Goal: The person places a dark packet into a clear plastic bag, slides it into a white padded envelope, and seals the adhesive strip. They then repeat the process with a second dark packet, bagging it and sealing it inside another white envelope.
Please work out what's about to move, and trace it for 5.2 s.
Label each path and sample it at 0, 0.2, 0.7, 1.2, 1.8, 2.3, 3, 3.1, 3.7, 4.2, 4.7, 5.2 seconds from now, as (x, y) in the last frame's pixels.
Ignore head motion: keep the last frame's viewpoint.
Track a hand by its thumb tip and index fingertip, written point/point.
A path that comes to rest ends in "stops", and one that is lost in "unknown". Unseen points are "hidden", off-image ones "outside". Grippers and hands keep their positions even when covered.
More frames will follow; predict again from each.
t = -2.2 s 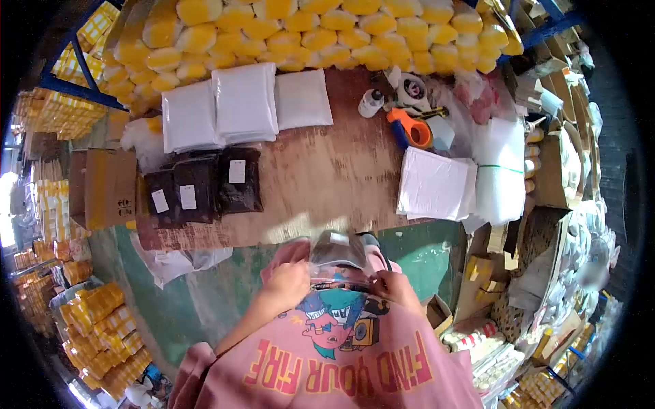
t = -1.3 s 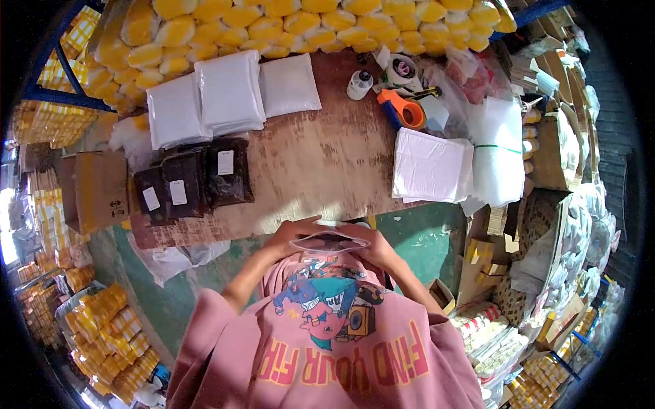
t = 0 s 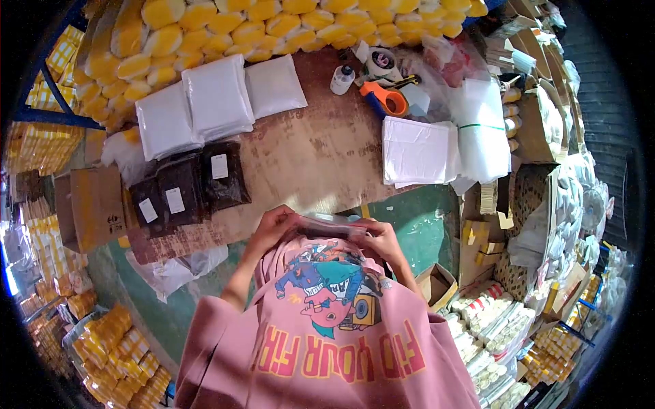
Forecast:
dark packet in clear zip bag: (330, 226) (326, 224) (331, 224) (329, 227) (332, 229) (330, 229) (325, 229) (325, 229) (325, 228) (324, 229) (328, 232) (345, 234)
left hand: (297, 220)/(296, 221) (307, 223)/(306, 221) (310, 215)/(309, 217) (338, 226)/(337, 220) (353, 229)/(351, 225) (352, 227)/(350, 226) (342, 230)/(335, 227) (337, 230)/(330, 226) (302, 224)/(297, 222) (293, 220)/(290, 219) (315, 239)/(311, 219) (335, 244)/(342, 239)
right hand: (356, 234)/(353, 229) (345, 228)/(343, 225) (358, 228)/(354, 227) (360, 229)/(362, 237) (364, 228)/(365, 234) (364, 226)/(361, 230) (362, 231)/(358, 232) (362, 231)/(359, 233) (358, 233)/(356, 237) (354, 237)/(351, 238) (357, 241)/(359, 247) (358, 235)/(358, 241)

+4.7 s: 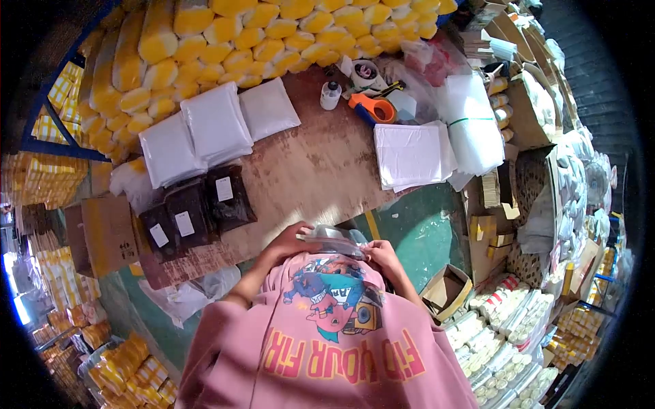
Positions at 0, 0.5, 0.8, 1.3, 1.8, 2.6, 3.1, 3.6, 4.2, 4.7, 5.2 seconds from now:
dark packet in clear zip bag: (333, 240) (349, 240) (362, 238) (369, 205) (450, 203) (457, 225) (462, 230) (459, 213) (446, 201) (458, 209) (457, 205)
white padded envelope: (409, 154) (409, 154) (409, 154) (409, 154) (409, 154) (409, 153) (389, 161) (407, 165) (386, 172) (385, 165) (375, 152)
left hand: (320, 247)/(315, 230) (339, 250)/(346, 244) (344, 240)/(356, 223) (366, 204)/(364, 189) (460, 174)/(445, 190) (438, 162)/(446, 158) (427, 179)/(424, 173) (447, 203)/(446, 195) (447, 196)/(432, 190) (451, 196)/(434, 186) (448, 162)/(433, 163)
right hand: (361, 246)/(364, 252) (362, 240)/(363, 246) (367, 226)/(367, 231) (382, 201)/(382, 197) (459, 214)/(442, 196) (472, 233)/(464, 213) (479, 240)/(470, 228) (467, 223)/(458, 216) (464, 210)/(449, 200) (476, 196)/(463, 157) (462, 184)/(456, 160)

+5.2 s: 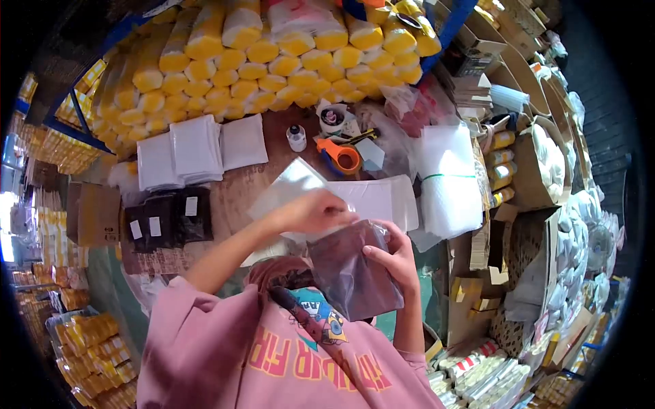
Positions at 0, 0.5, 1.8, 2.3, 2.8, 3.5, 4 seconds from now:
white padded envelope: (289, 202) (284, 203) (309, 163) (323, 171) (354, 172) (352, 186) (360, 201)
left hand: (350, 224)/(338, 223) (298, 204)/(313, 192) (329, 232)/(333, 222) (329, 235)/(336, 218) (310, 218)/(314, 223) (331, 249)/(325, 245) (343, 239)/(346, 225)
right hand: (365, 250)/(370, 223) (362, 247)/(358, 228) (346, 235)/(346, 231) (359, 239)/(358, 230) (373, 238)/(372, 232) (392, 239)/(392, 227) (386, 257)/(387, 225)

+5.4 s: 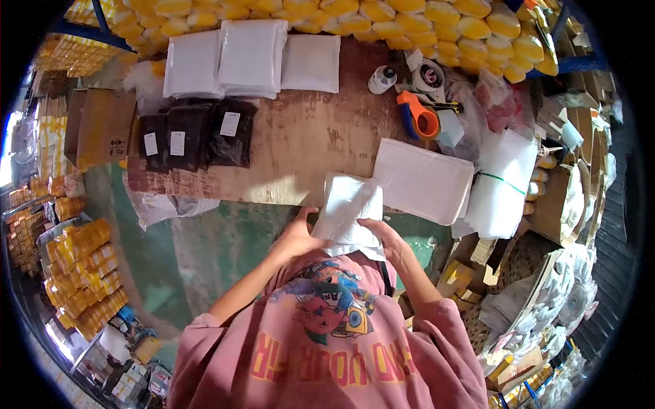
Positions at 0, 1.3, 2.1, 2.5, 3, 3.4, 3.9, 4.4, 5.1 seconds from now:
white padded envelope: (350, 213) (308, 145) stops
white adhesive backing strip: hidden hidden (303, 193) (304, 193) (301, 193) (268, 236) (183, 258) (72, 149) hidden
left hand: (329, 240)/(318, 214) (281, 171)/(288, 163) (270, 190)/(269, 185) (271, 192)/(272, 187) (272, 198)/(271, 193) (252, 251)/(255, 245) (168, 246)/(167, 246) (68, 160)/(69, 158) (67, 147)/(64, 144)
right hand: (362, 221)/(352, 220) (326, 177)/(323, 175) (335, 189)/(333, 190) (336, 189)/(333, 189) (337, 189)/(333, 189) (343, 193)/(336, 194) (330, 203)/(326, 206) (335, 227)/(334, 229) (328, 227)/(329, 227)

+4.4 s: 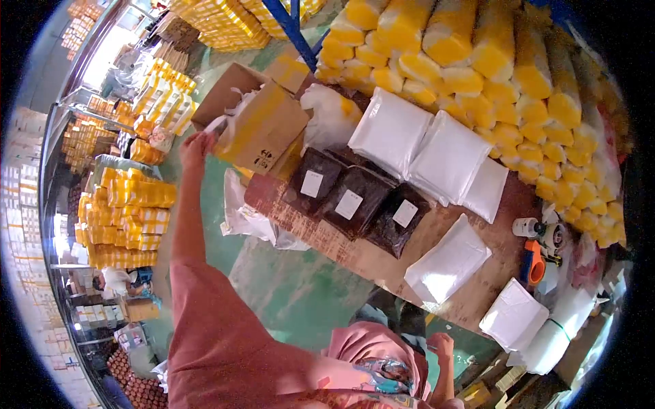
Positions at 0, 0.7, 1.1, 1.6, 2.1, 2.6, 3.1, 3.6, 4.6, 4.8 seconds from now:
left hand: (203, 135)/(204, 133) (211, 122)/(207, 115) (413, 262)/(418, 249) (414, 278)/(421, 275) (413, 280)/(428, 281) (416, 281)/(418, 278) (418, 282)/(423, 276) (416, 278)/(420, 275) (409, 280)/(406, 275) (407, 280)/(404, 276)
right hand: (437, 334)/(434, 335) (432, 332)/(431, 331) (445, 296)/(452, 295) (459, 298)/(459, 295) (459, 303)/(457, 295) (454, 304)/(456, 298) (455, 305)/(456, 297) (455, 301)/(454, 295) (456, 305)/(457, 299) (454, 302)/(460, 300)

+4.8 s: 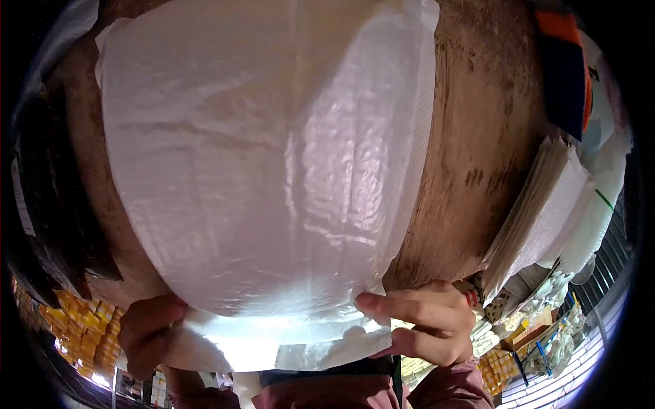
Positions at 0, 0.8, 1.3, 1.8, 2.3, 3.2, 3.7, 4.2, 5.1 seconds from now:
white padded envelope: (274, 174) (266, 181) (271, 174) (266, 165) (262, 154) (258, 157) (226, 154) (230, 215) outside
left hand: (177, 334)/(164, 325) (182, 327)/(168, 318) (183, 315)/(169, 307) (183, 301)/(171, 302) (161, 275)/(159, 279) (159, 251)/(145, 273) (264, 310)/(219, 268) (267, 335)/(126, 302) unknown
right hand: (374, 344)/(398, 330) (385, 336)/(382, 343) (411, 337)/(384, 304) (399, 316)/(420, 288) (403, 251)/(407, 243) (395, 239)/(385, 267) (276, 321)/(353, 252) (306, 351)/(413, 255) (427, 406)/(411, 397)

